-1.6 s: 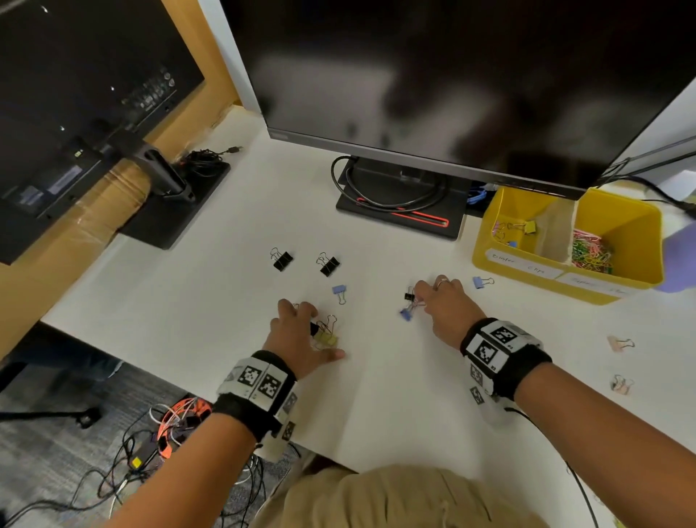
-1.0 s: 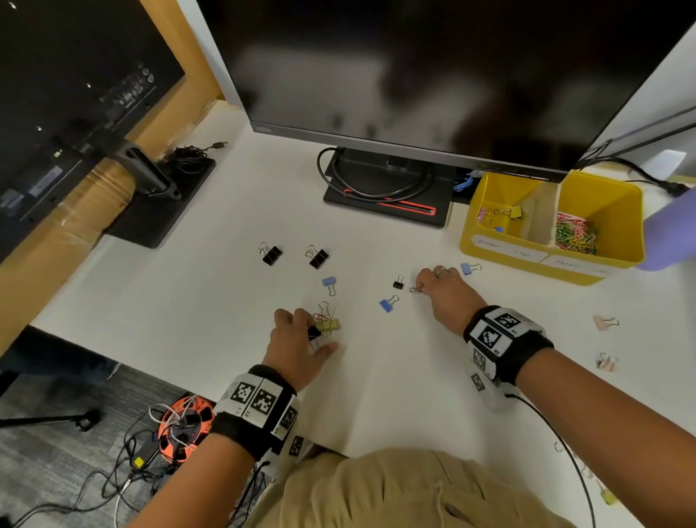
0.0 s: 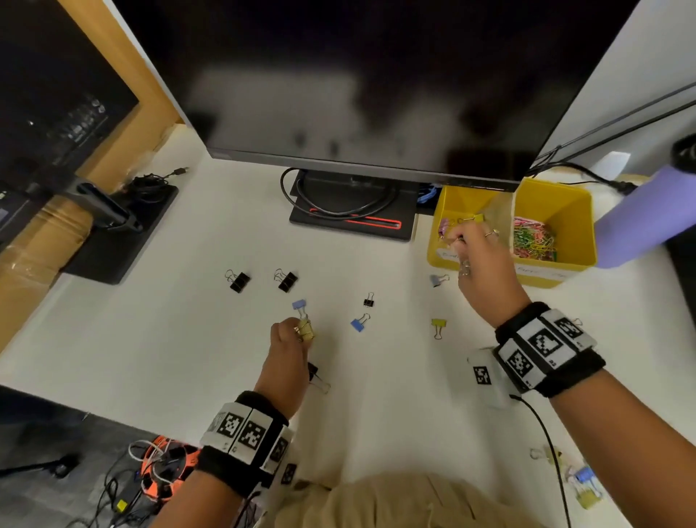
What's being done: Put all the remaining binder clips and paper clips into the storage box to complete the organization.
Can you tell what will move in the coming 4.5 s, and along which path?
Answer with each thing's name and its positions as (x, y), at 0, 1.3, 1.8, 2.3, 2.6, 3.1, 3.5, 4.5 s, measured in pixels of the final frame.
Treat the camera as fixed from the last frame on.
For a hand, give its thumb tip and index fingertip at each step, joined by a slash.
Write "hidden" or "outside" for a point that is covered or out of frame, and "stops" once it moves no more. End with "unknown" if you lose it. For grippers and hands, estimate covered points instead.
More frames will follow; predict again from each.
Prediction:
black binder clip: (238, 281) (238, 281) (238, 281) (238, 281) (238, 281) (238, 281) (238, 281) (242, 295)
black binder clip: (313, 372) (313, 372) (383, 338) (376, 337) (363, 317) (265, 295) hidden hidden
blue binder clip: (359, 323) hidden hidden hidden hidden (273, 318) hidden hidden
light blue binder clip: (438, 280) (447, 306) hidden hidden hidden hidden hidden hidden
left hand: (302, 346)/(303, 325) (373, 357)/(390, 305) (363, 338)/(380, 323) (352, 337)/(365, 317) (346, 311)/(360, 302) (257, 291)/(280, 281) (315, 304)/(295, 292) (244, 273)/(247, 270)
right hand: (466, 251)/(450, 238) (456, 361)/(439, 340) (454, 322)/(457, 324) (470, 327)/(466, 333) (471, 338)/(463, 328) (505, 306)/(504, 330) (441, 382)/(473, 346) (460, 392)/(447, 375)

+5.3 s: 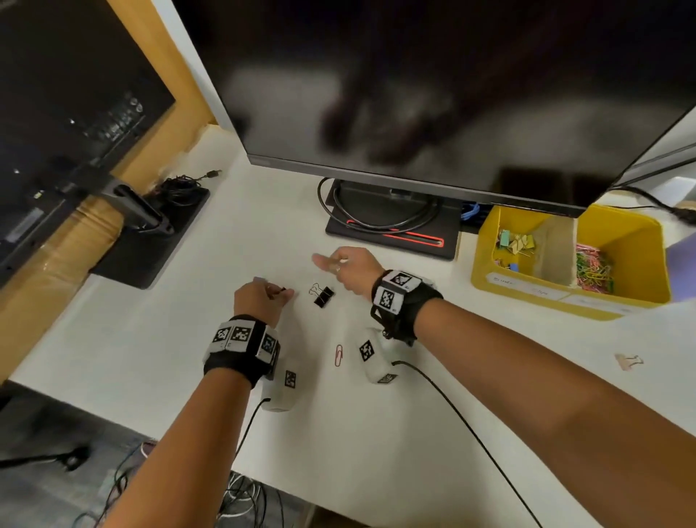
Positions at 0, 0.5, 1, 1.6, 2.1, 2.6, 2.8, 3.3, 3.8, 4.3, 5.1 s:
black binder clip: (323, 296) (480, 283) hidden hidden hidden hidden hidden hidden hidden hidden hidden
bunch of colored binder clips: (632, 524) (632, 524) (632, 524) (632, 524) (637, 498) (606, 399) (593, 358) (559, 249) hidden hidden hidden
teal binder clip: hidden hidden (643, 480) (643, 480) (643, 480) (643, 480) (643, 480) (643, 480) (643, 480) (584, 431) hidden
pale teal binder clip: hidden hidden hidden hidden (663, 525) (663, 525) (663, 525) (663, 525) (663, 525) (667, 515) (673, 498)
left hand: (292, 286)/(280, 294) (442, 268)/(430, 290) (555, 201)/(528, 218) (676, 459)/(668, 407) outside/(643, 477) outside/(598, 461) (598, 461)/(587, 420) (563, 247)/(577, 268) (562, 270)/(562, 270) (603, 503)/(613, 451) (574, 447)/(569, 437)
right hand: (319, 262)/(329, 271) (486, 264)/(486, 276) (622, 282)/(599, 239) outside outside (689, 473)/(660, 435) (666, 446)/(657, 420) (605, 290)/(610, 280) (646, 307)/(624, 281) (659, 522)/(638, 447) (695, 517)/(658, 485)

